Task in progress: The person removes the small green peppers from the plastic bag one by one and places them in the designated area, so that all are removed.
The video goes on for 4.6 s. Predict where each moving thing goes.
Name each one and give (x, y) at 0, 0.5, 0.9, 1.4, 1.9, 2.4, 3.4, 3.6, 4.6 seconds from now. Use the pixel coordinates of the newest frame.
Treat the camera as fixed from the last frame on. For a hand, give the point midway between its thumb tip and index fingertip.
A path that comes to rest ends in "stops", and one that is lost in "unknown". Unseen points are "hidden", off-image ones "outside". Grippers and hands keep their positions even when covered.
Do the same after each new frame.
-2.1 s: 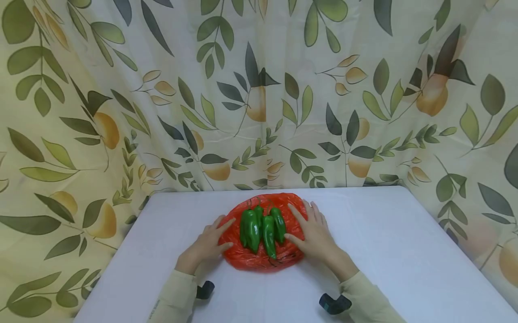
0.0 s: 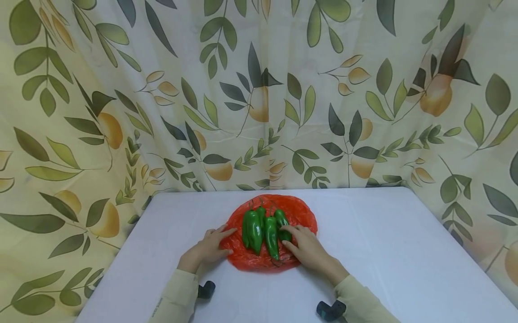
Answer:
small green pepper: (282, 225) (285, 227) (286, 229) (288, 230) (292, 223) (296, 217) (311, 209) (314, 209) (325, 210)
right hand: (289, 236) (291, 234) (292, 234) (294, 235) (299, 228) (304, 221) (318, 209) (320, 208) (332, 210)

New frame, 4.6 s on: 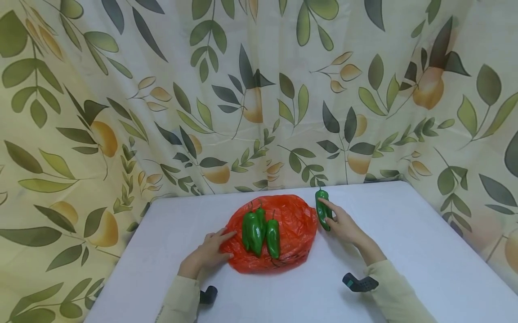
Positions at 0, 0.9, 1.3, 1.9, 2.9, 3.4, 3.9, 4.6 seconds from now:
right hand: (330, 208) (328, 214) (330, 214) (332, 214) (334, 208) (325, 205) (307, 212) (282, 233)

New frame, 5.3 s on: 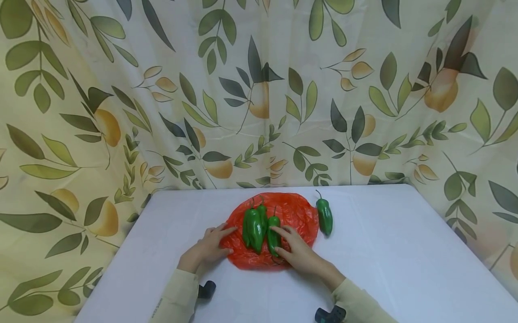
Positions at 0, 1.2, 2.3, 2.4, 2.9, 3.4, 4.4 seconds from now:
small green pepper: (274, 235) (279, 232) (297, 215) (299, 213) (308, 207) (317, 204) (333, 198)
right hand: (281, 237) (284, 237) (301, 216) (303, 214) (314, 206) (324, 202) (339, 196)

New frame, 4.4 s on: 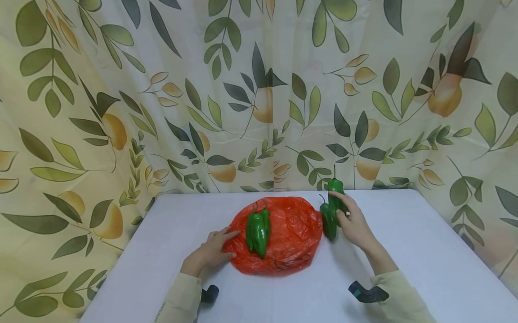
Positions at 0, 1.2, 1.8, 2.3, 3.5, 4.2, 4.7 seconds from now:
small green pepper: (337, 202) (345, 210) (346, 221) stops
right hand: (343, 200) (350, 209) (351, 216) (349, 217) (350, 215) (355, 212) (347, 206)

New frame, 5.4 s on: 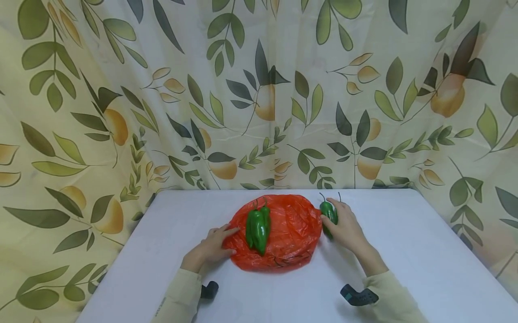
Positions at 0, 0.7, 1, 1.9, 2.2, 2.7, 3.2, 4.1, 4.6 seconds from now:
small green pepper: (258, 231) (258, 231) (258, 231) (258, 231) (258, 231) (257, 229) (262, 227) (274, 223) (286, 222)
right hand: (333, 207) (320, 212) (306, 219) (270, 228) (262, 232) (262, 235) (264, 232) (280, 226) (291, 225)

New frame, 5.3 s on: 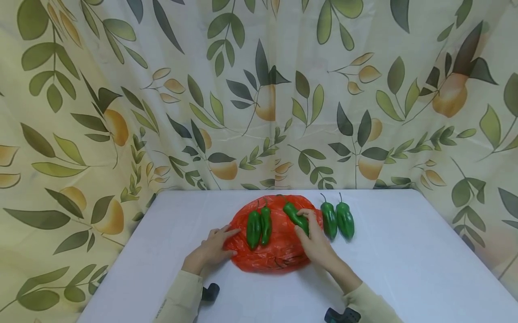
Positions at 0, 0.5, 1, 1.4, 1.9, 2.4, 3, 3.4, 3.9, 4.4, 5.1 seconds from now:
small green pepper: (298, 220) (307, 214) (317, 208) (324, 211) (335, 207) (348, 203) (355, 208) (358, 211) (363, 214) (366, 217) (365, 223)
right hand: (304, 219) (312, 211) (320, 206) (328, 204) (340, 201) (352, 200) (359, 202) (365, 204) (371, 205) (374, 211) (373, 216)

